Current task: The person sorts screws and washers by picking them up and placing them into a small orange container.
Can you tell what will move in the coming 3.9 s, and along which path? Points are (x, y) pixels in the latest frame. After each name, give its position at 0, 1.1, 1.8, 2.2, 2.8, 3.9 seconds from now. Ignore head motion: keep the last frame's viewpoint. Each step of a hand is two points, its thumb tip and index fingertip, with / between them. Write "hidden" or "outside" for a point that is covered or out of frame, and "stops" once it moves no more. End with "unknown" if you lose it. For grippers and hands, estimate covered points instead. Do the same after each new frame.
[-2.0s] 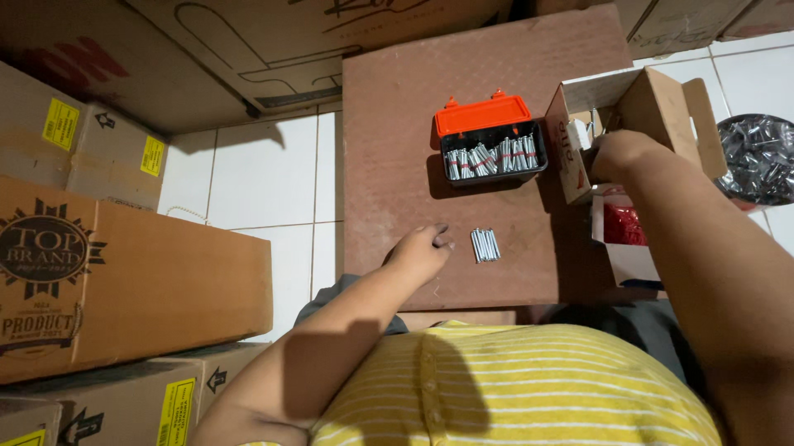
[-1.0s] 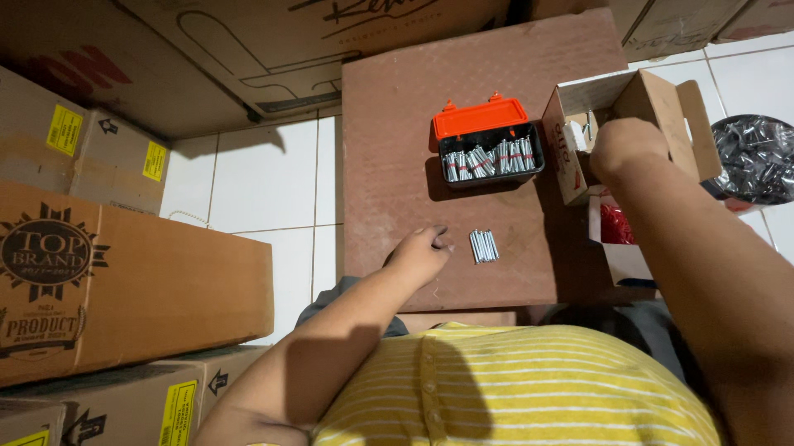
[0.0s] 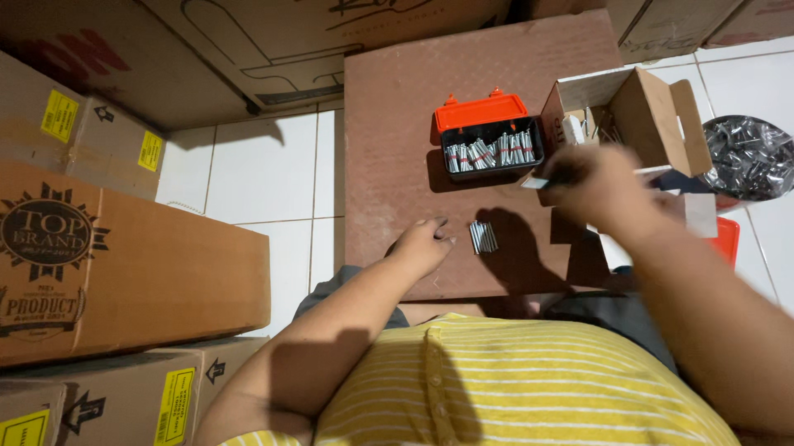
bunch of silver nails: (483, 237) (483, 237) (487, 237) (484, 237) (481, 233) (470, 215)
left hand: (453, 238)/(445, 219) (462, 243)/(455, 227) (472, 236)/(466, 231) (474, 240)/(472, 228) (482, 240)/(474, 232) (482, 217)/(486, 212)
right hand: (546, 201)/(541, 179) (500, 231)/(500, 220) (526, 251)/(524, 235) (494, 241)/(503, 227) (488, 240)/(492, 233) (476, 228)/(477, 218)

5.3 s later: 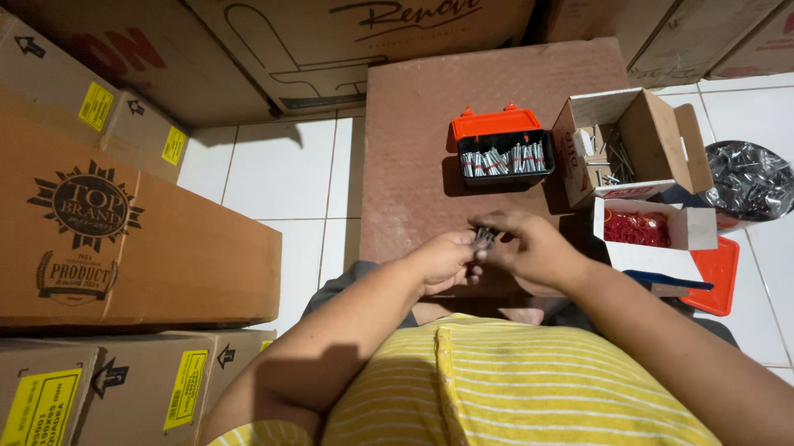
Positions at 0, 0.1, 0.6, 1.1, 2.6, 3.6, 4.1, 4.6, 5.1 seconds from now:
bunch of silver nails: (483, 239) (487, 244) (486, 265) (487, 249) (474, 228) (473, 232) (474, 233) (483, 241) (496, 244)
red rubber band: hidden hidden hidden hidden hidden hidden (637, 201) (514, 227) (496, 240)
left hand: (485, 251)/(485, 251) (487, 258)/(489, 256) (491, 265)/(488, 273) (501, 267)/(495, 263) (483, 232)/(479, 242) (482, 236)/(480, 245) (482, 236)/(480, 246) (500, 251)/(498, 258) (485, 259)/(485, 253)
right hand: (473, 257)/(474, 220) (481, 258)/(472, 234) (488, 273)/(482, 259) (489, 253)/(488, 245) (583, 203)/(587, 192) (634, 223)/(633, 219) (642, 207)/(637, 201) (533, 230)/(521, 220) (489, 255)/(487, 236)

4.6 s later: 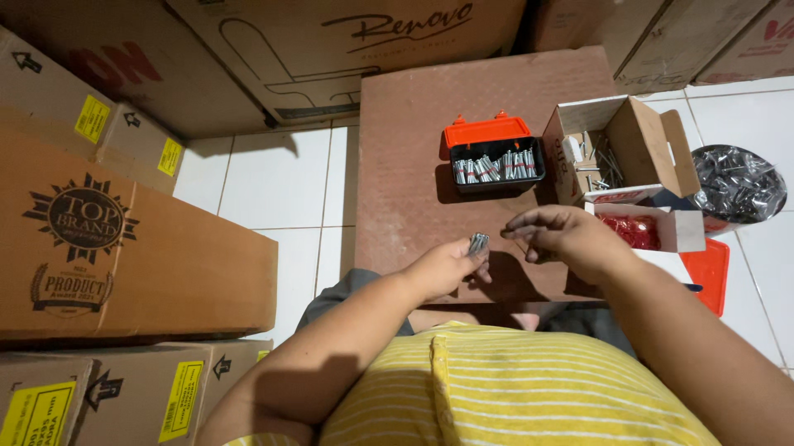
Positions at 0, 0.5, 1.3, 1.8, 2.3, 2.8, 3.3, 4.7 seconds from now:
bunch of silver nails: (476, 247) (489, 249) (490, 251) (490, 247) (458, 219) (494, 248) (495, 251) (490, 236)
red rubber band: (506, 233) (488, 246) (490, 244) (487, 249) (499, 242) (507, 238) (497, 248) (497, 232)
left hand: (493, 257)/(491, 264) (478, 265)/(479, 259) (487, 274)/(478, 271) (484, 262)/(480, 264) (470, 226)/(469, 238) (478, 256)/(491, 236) (492, 264)/(489, 258) (470, 251)/(474, 243)
right hand: (524, 235)/(513, 225) (482, 260)/(479, 242) (484, 263)/(480, 253) (484, 253)/(482, 239) (516, 249)/(545, 268) (516, 242)/(503, 207) (503, 259)/(495, 232) (500, 251)/(495, 222)

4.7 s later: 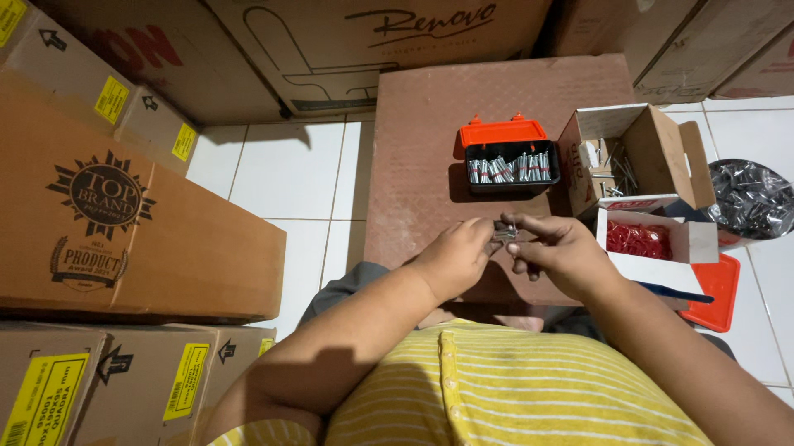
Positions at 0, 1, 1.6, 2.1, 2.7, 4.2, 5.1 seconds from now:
bunch of silver nails: (504, 234) (479, 210) (507, 241) (510, 239) (489, 221) (495, 225) (506, 238)
left hand: (482, 248)/(487, 240) (490, 215)/(489, 227) (500, 250)/(497, 246) (509, 256)/(507, 265) (500, 231)/(498, 230) (502, 236)/(497, 245) (492, 243)/(492, 241)
right hand: (513, 249)/(509, 221) (559, 231)/(564, 240) (514, 262)/(511, 232) (521, 247)/(517, 219) (520, 274)/(546, 286) (519, 247)/(523, 241) (525, 248)/(513, 220)

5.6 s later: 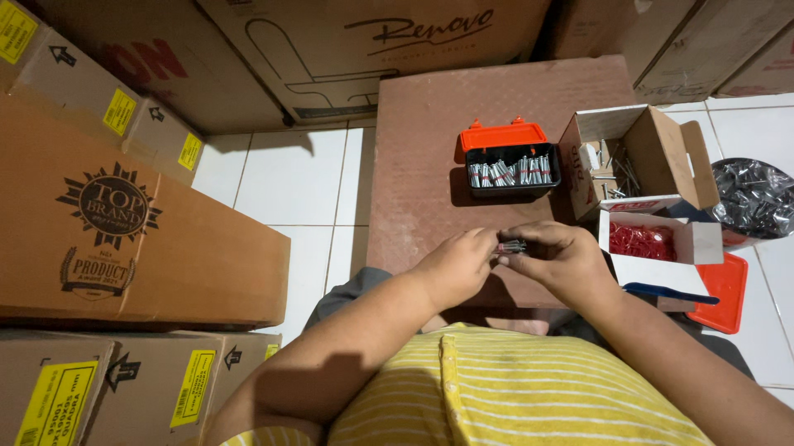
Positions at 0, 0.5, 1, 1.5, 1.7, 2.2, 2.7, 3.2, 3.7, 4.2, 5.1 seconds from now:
bunch of silver nails: (510, 247) (510, 246) (489, 242) (491, 248) (491, 246) (505, 190) (506, 169) hidden hidden hidden hidden
left hand: (486, 256)/(490, 248) (501, 254)/(496, 241) (495, 256)/(490, 232) (493, 254)/(480, 249) (491, 254)/(478, 248) (466, 233)/(459, 213) (452, 236)/(448, 221) (446, 249)/(444, 231) (453, 261)/(446, 240) stops
right hand: (500, 260)/(506, 236) (509, 255)/(513, 239) (496, 256)/(494, 236) (495, 261)/(499, 244) (495, 259)/(498, 246) (504, 196)/(510, 185) (503, 179)/(511, 166) (607, 128)/(611, 121) (595, 187)/(590, 178) (600, 187)/(603, 191) (591, 187)/(597, 187)

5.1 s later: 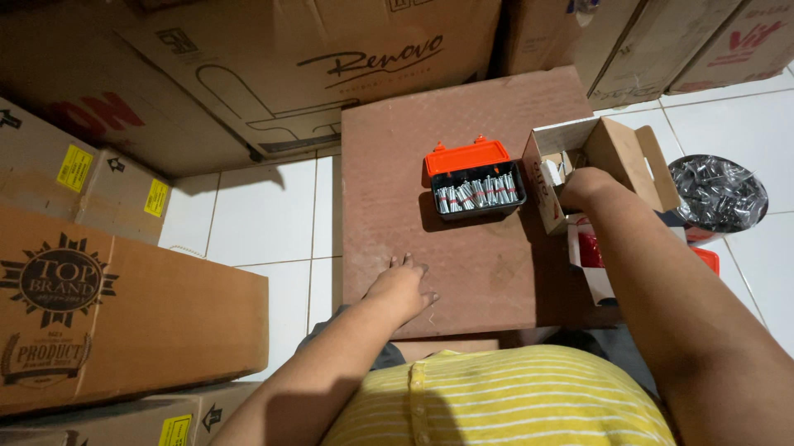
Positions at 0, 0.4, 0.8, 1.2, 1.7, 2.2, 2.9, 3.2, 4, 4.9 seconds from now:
pair of silver nails: hidden hidden (533, 193) (469, 264) (474, 274) (477, 277) (473, 269) stops
left hand: (433, 295)/(425, 270) (434, 298)/(425, 271) (445, 281)/(440, 261) (456, 267)/(444, 265) (461, 256)/(457, 259) (471, 265)/(464, 267) (451, 285)/(447, 268) stops
right hand: (563, 198)/(569, 196) (553, 200)/(560, 188) (544, 196)/(550, 181) (483, 271)/(479, 252) (481, 274)/(481, 262) (473, 298)/(471, 260) (552, 188)/(552, 177) (564, 201)/(569, 204) (572, 190)/(577, 194) (585, 185)/(581, 191)

